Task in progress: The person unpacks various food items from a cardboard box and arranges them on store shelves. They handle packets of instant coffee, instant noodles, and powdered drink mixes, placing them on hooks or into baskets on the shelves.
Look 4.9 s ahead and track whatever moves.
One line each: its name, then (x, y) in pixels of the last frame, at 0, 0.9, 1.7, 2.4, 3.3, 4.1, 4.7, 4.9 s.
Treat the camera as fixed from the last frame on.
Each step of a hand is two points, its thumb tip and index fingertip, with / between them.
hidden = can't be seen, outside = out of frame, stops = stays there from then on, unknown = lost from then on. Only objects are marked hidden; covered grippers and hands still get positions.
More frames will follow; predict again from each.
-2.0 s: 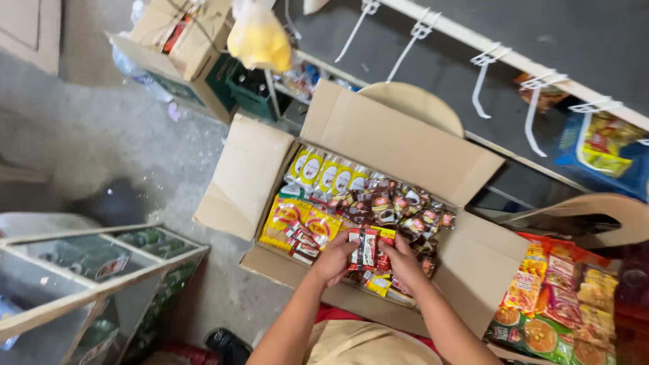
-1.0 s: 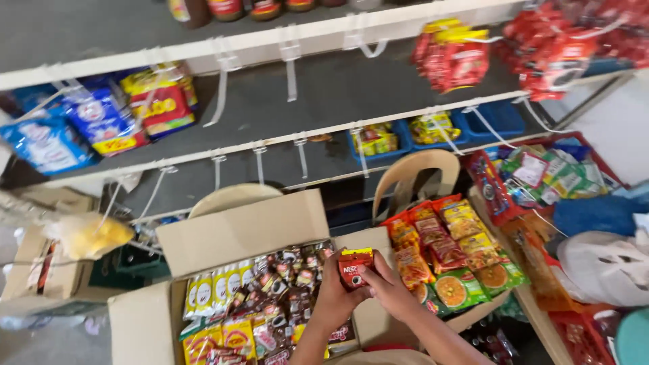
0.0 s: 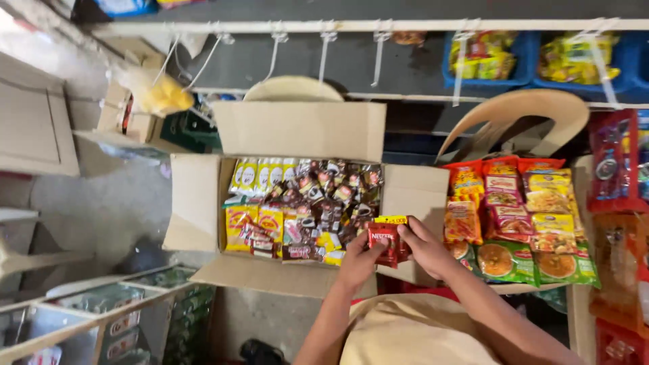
red Nescafe sachets with yellow tops: (388, 240) (297, 233) (307, 235) (323, 240) (379, 218) (483, 215) (521, 200) (564, 183)
red Nescafe sachets with yellow tops: (259, 240) (244, 247) (232, 242) (243, 245) (361, 225) (450, 242) (495, 225) (528, 216)
left hand: (384, 241)/(388, 233) (266, 238)/(245, 263) (246, 241)/(227, 252) (246, 246)/(237, 251) (363, 227)/(348, 203) (455, 238)/(452, 213) (502, 219)/(497, 191) (539, 210)/(534, 175)
right hand: (401, 229)/(395, 221) (297, 222)/(296, 219) (307, 227)/(307, 225) (324, 231)/(324, 228) (382, 206)/(376, 200) (491, 216)/(487, 200) (538, 202)/(526, 189) (573, 180)/(586, 164)

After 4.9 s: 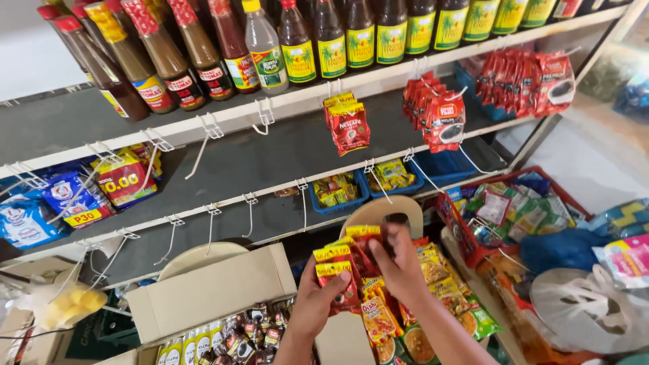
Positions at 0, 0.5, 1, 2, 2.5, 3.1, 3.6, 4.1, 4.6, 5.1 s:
red Nescafe sachets with yellow tops: (367, 247) (360, 141) (351, 127) (359, 157) (346, 136) (345, 134) (344, 127) (354, 140) (345, 128) (341, 141)
red Nescafe sachets with yellow tops: (338, 279) (327, 194) (322, 184) (323, 196) (319, 185) (319, 179) (341, 187) (335, 185) (327, 171) (326, 174)
left hand: (346, 271)/(340, 251) (337, 188)/(327, 167) (330, 175)/(320, 153) (327, 187)/(322, 169) (324, 174)/(317, 157) (326, 170)/(319, 156) (346, 179)/(326, 165) (328, 170)/(322, 163) (320, 155)/(313, 149) (320, 160)/(314, 155)
right hand: (370, 244)/(372, 232) (364, 151)/(369, 128) (354, 137)/(359, 114) (366, 153)/(368, 137) (354, 133)/(360, 112) (351, 128)/(358, 109) (362, 156)/(356, 161) (368, 124)/(366, 131) (358, 112)/(359, 120) (359, 119)/(377, 114)

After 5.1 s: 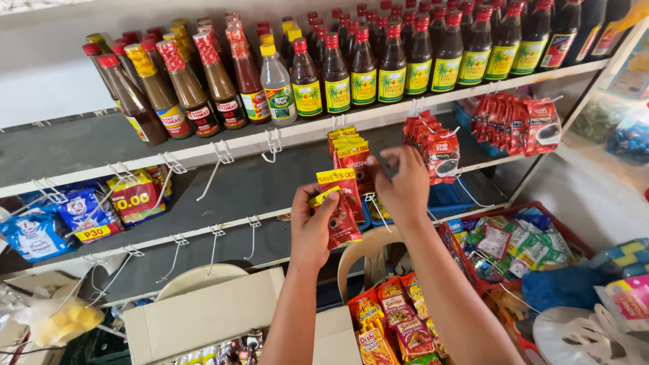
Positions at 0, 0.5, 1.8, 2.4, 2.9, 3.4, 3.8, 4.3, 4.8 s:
red Nescafe sachets with yellow tops: (353, 162) (353, 162) (353, 162) (353, 162) (353, 162) (353, 162) (353, 162) (351, 177) (351, 176)
red Nescafe sachets with yellow tops: (338, 208) (350, 199) (357, 176) (357, 176) (362, 169) (382, 182) (382, 182) (366, 173) (360, 171)
left hand: (333, 194)/(328, 190) (348, 189)/(339, 171) (353, 176)/(337, 162) (355, 175)/(337, 163) (361, 187)/(340, 169) (343, 311)/(339, 302) (337, 286)/(335, 277) (364, 190)/(345, 172) (371, 190)/(340, 167)
right hand: (371, 160)/(387, 156) (367, 173)/(379, 165) (369, 180)/(376, 163) (371, 175)/(376, 162) (371, 184)/(382, 163) (357, 306)/(364, 285) (400, 215)/(417, 199) (373, 179)/(371, 171) (377, 171)/(365, 166)

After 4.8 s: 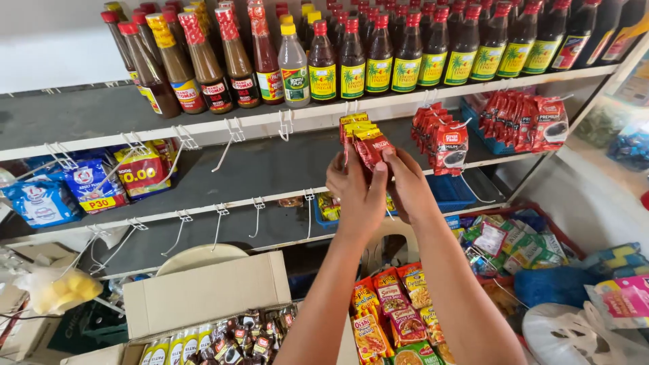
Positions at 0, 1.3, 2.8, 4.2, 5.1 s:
red Nescafe sachets with yellow tops: (372, 149) (387, 158) (368, 151) stops
red Nescafe sachets with yellow tops: (373, 151) (369, 221) (358, 192) (388, 239) (401, 244)
left hand: (383, 171)/(352, 148) (357, 211)/(359, 204) (351, 182)/(352, 174) (392, 244)/(385, 230) (395, 260)/(394, 236)
right hand: (389, 153)/(377, 149) (398, 159)/(399, 154) (378, 157)/(377, 142) (398, 229)/(389, 222) (413, 231)/(403, 221)

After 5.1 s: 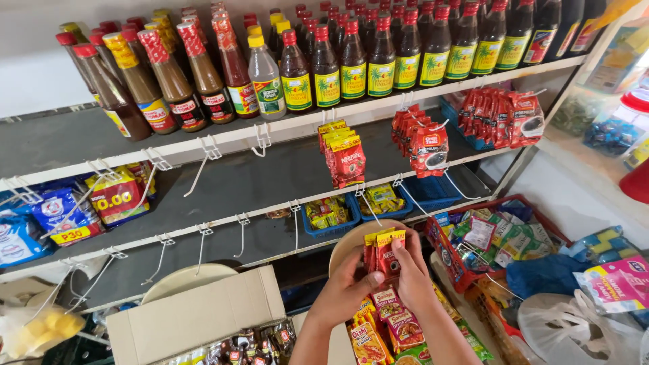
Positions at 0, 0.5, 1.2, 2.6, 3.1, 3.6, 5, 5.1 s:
red Nescafe sachets with yellow tops: (385, 254) (427, 199) (436, 149) (454, 155) (460, 157) (466, 144) (428, 154) (425, 154)
left hand: (381, 272)/(379, 245) (426, 211)/(426, 182) (429, 127)/(428, 139) (429, 127)/(426, 138) (430, 134)/(420, 135) (450, 137)/(443, 145) (430, 137)/(417, 134) (428, 140)/(414, 134)
right hand: (398, 238)/(387, 227) (441, 187)/(438, 174) (455, 127)/(457, 116) (490, 127)/(487, 128) (502, 133)/(507, 136) (506, 122)/(510, 126) (449, 136)/(455, 126) (443, 138)/(450, 130)

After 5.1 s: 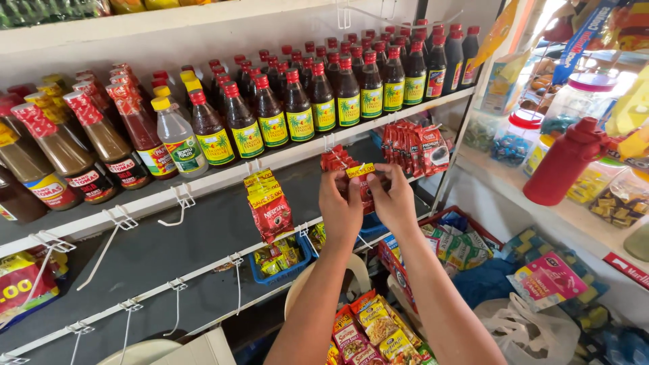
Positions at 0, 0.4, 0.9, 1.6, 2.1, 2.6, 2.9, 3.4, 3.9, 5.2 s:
plain red Nescafe sachet: hidden hidden hidden outside outside outside outside outside outside (289, 223)
left hand: (357, 180)/(343, 175) (363, 190)/(339, 180) (362, 220)/(346, 201) outside outside outside outside outside outside (283, 224)/(269, 210)
right hand: (371, 176)/(377, 168) (370, 188)/(365, 177) (372, 204)/(372, 189) (310, 360)/(310, 350) outside outside outside outside outside (297, 246)/(300, 209)

